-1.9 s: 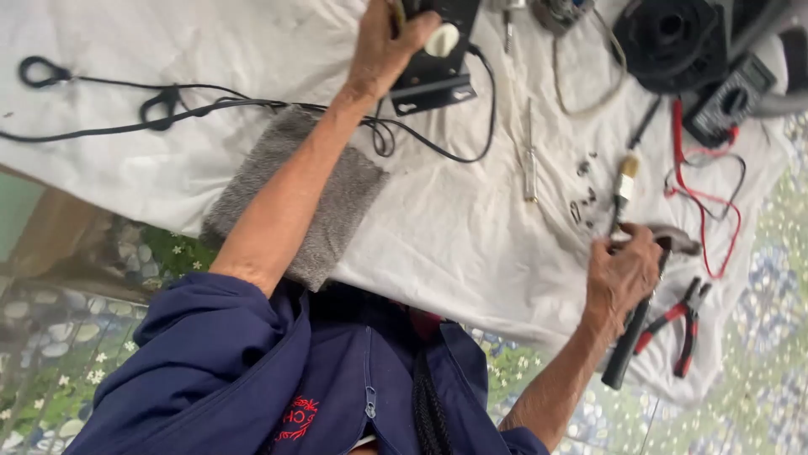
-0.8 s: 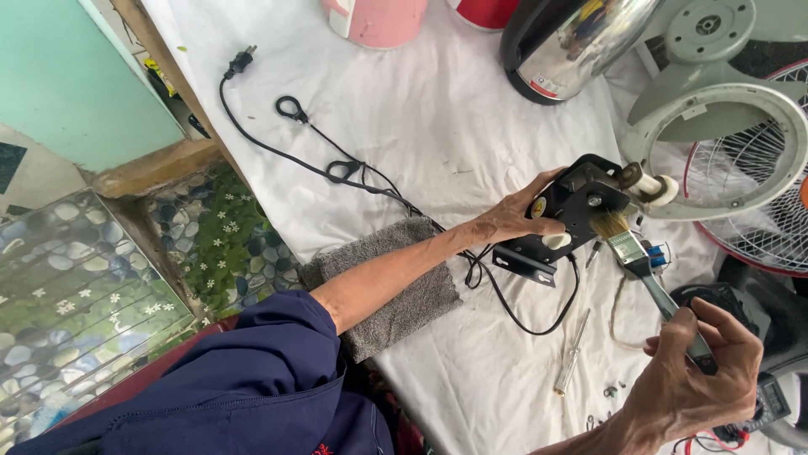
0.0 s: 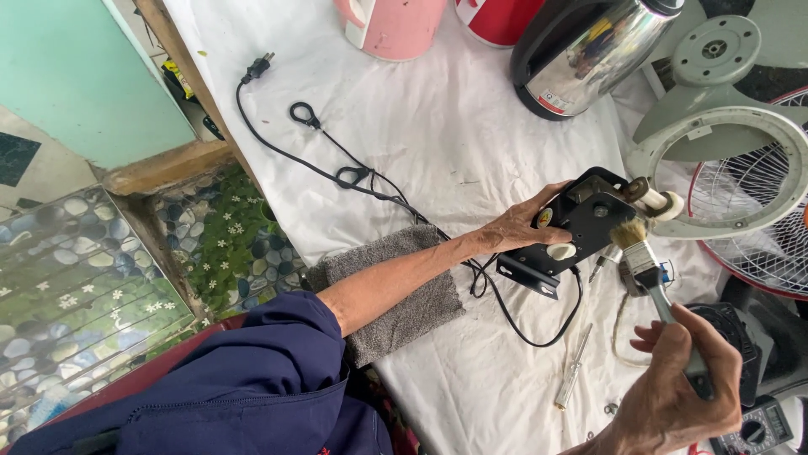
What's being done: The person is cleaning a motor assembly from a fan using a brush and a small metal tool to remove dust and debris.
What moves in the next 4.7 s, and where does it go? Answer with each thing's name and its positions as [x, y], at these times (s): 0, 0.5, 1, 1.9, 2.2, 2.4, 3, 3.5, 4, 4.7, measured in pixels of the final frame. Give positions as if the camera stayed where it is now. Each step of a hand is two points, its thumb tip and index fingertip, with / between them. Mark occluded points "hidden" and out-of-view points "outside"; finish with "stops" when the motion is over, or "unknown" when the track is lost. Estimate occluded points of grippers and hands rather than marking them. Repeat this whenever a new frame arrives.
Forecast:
black fan mount assembly with white knob and cords: [573, 229] [572, 227] [578, 227] [575, 227] [576, 230] [577, 229] [573, 220] [549, 208] [545, 212] [548, 216]
paintbrush with gray-black handle: [656, 293] [625, 274] [631, 278] [691, 293] [684, 278] [693, 280] [650, 278] [619, 286] [638, 257] [614, 245]
left hand: [566, 235]/[577, 183] [567, 236]/[577, 186] [569, 234]/[577, 188] [568, 227]/[582, 188] [570, 232]/[583, 190] [569, 232]/[584, 191] [566, 222]/[578, 187] [535, 186]/[558, 209] [532, 189]/[555, 218] [537, 195]/[552, 226]
right hand: [678, 333]/[678, 309] [642, 303]/[644, 295] [657, 299]/[651, 299] [724, 331]/[713, 328] [693, 300]/[701, 295] [717, 298]/[716, 296] [675, 307]/[665, 301] [653, 307]/[636, 303] [678, 281]/[666, 280] [608, 234]/[607, 233]

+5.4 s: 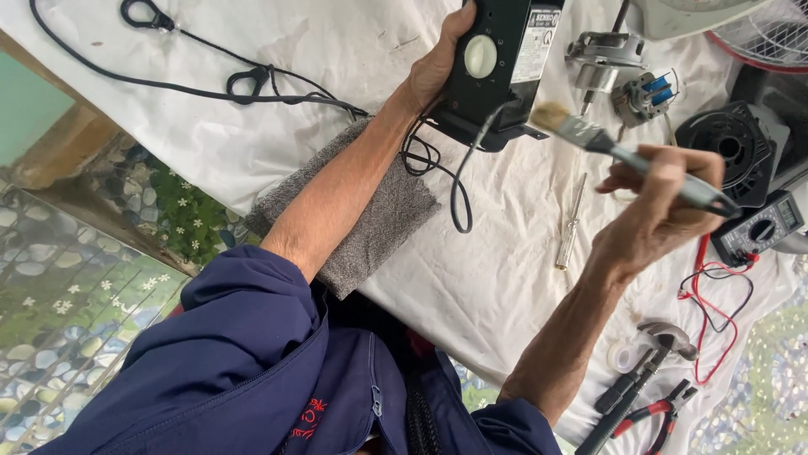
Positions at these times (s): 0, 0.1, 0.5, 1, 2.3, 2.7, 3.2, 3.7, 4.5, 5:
black fan mount assembly with white knob and cords: [499, 44] [501, 46] [502, 50] [508, 56] [563, 64] [568, 79] [578, 90] stops
paintbrush with gray-black handle: [621, 152] [637, 137] [625, 142] [605, 155] [613, 100] [616, 121] [670, 180] [600, 154] [554, 172] [690, 128]
left hand: [470, 6]/[519, 39] [470, 9]/[518, 42] [475, 11]/[523, 49] [483, 12]/[509, 53] [533, 69]/[553, 4] [547, 97]/[565, 41] [542, 70]/[569, 40] [548, 79]/[574, 59] [545, 79]/[571, 58] [531, 51]/[549, 47]
right hand: [672, 156]/[651, 157] [691, 152]/[669, 149] [677, 132]/[651, 149] [647, 133]/[626, 164] [599, 79]/[612, 58] [613, 105]/[626, 75] [706, 209]/[685, 201] [614, 184]/[599, 174] [583, 189]/[564, 178] [655, 132]/[674, 118]

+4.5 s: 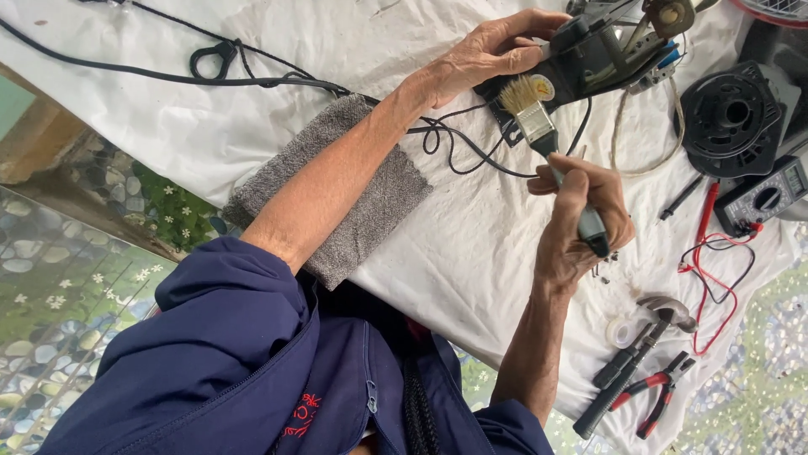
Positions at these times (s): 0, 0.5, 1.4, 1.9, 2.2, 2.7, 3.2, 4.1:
black fan mount assembly with white knob and cords: [573, 66] [575, 67] [572, 65] [559, 52] [559, 50] [548, 55] stops
paintbrush with gray-black handle: [553, 157] [704, 104] [661, 67] [676, 38] [778, 109] [558, 106] [681, 129] [653, 103]
left hand: [542, 51]/[571, 25] [527, 19]/[547, 12] outside outside/[527, 8] outside/[527, 8] [523, 8]/[531, 8] [531, 16]/[538, 19] [534, 27]/[542, 26]
right hand: [584, 175]/[563, 162] [664, 109]/[685, 93] [612, 84]/[665, 18] [634, 65]/outside outside/[788, 140] [542, 147]/[551, 120] [688, 182]/[684, 155] [690, 153]/[665, 127]

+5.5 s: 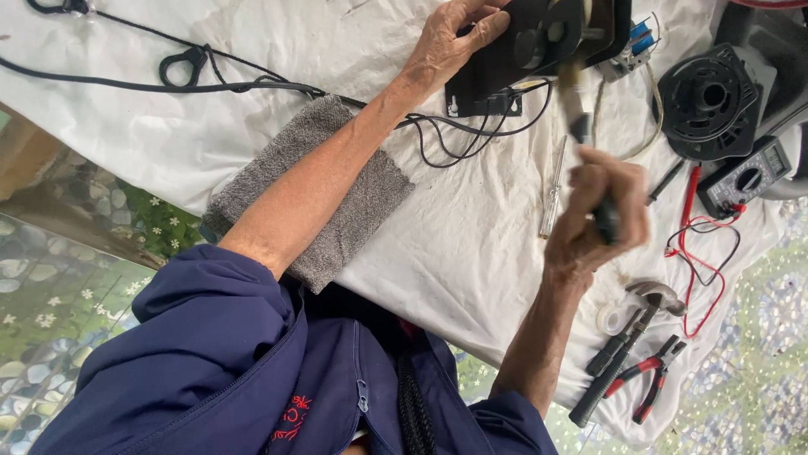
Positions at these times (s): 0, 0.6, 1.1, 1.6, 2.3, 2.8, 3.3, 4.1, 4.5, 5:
black fan mount assembly with white knob and cords: [528, 43] [524, 47] [531, 46] [500, 48] [493, 67] [495, 54] [502, 40] [539, 17] [538, 33] [536, 36]
paintbrush with gray-black handle: [581, 133] [571, 102] [594, 156] [595, 156] [561, 160] [582, 150] [545, 137] [551, 134] [528, 141] [526, 142]
left hand: [504, 18]/[511, 5] [505, 19]/[506, 23] [524, 103]/[517, 1] [502, 51]/[498, 21] [490, 60]/[510, 27] [494, 48]/[502, 23] [510, 38]/[508, 7] [523, 74]/outside [525, 93]/outside [527, 97]/outside
right hand: [604, 168]/[585, 168] [570, 129]/[568, 114] [628, 175]/[601, 165] [638, 181]/[603, 170] [604, 174]/[571, 170] [622, 175]/[592, 168] [562, 176]/[551, 157] [534, 162]/[540, 148] [516, 157]/[522, 139] [514, 160]/[519, 142]

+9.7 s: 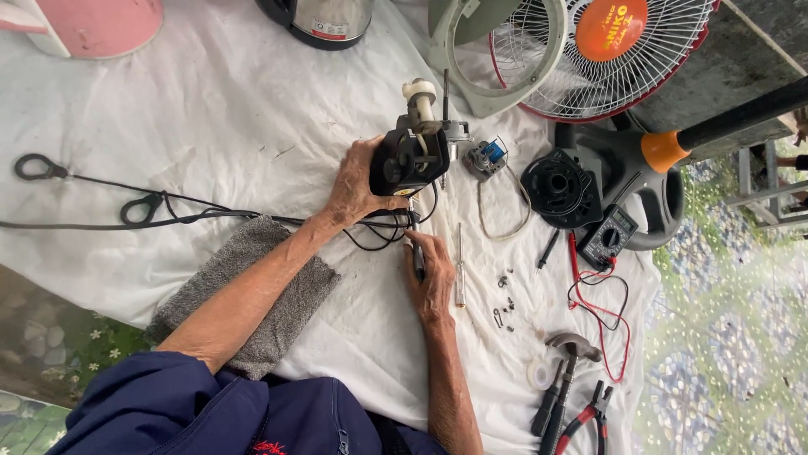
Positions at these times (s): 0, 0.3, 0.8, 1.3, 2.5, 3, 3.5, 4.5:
black fan mount assembly with white knob and cords: [409, 159] [409, 158] [415, 160] [415, 160] [390, 153] [386, 148] [388, 148] [401, 156]
paintbrush with gray-black handle: [414, 227] [415, 229] [418, 230] [415, 229] [468, 210] [457, 188] [448, 185] [437, 172]
left hand: [411, 202]/[386, 135] [409, 199]/[389, 133] [421, 215]/[400, 129] [416, 205]/[397, 135] [389, 185]/[385, 128] [386, 180]/[384, 128] [385, 182]/[384, 126] [398, 202]/[403, 153]
right hand: [407, 246]/[405, 231] [408, 248]/[406, 232] [408, 247]/[406, 232] [403, 248]/[404, 234] [497, 233]/[481, 220] [485, 200]/[468, 194] [470, 200]/[459, 190] [412, 186]/[421, 183]

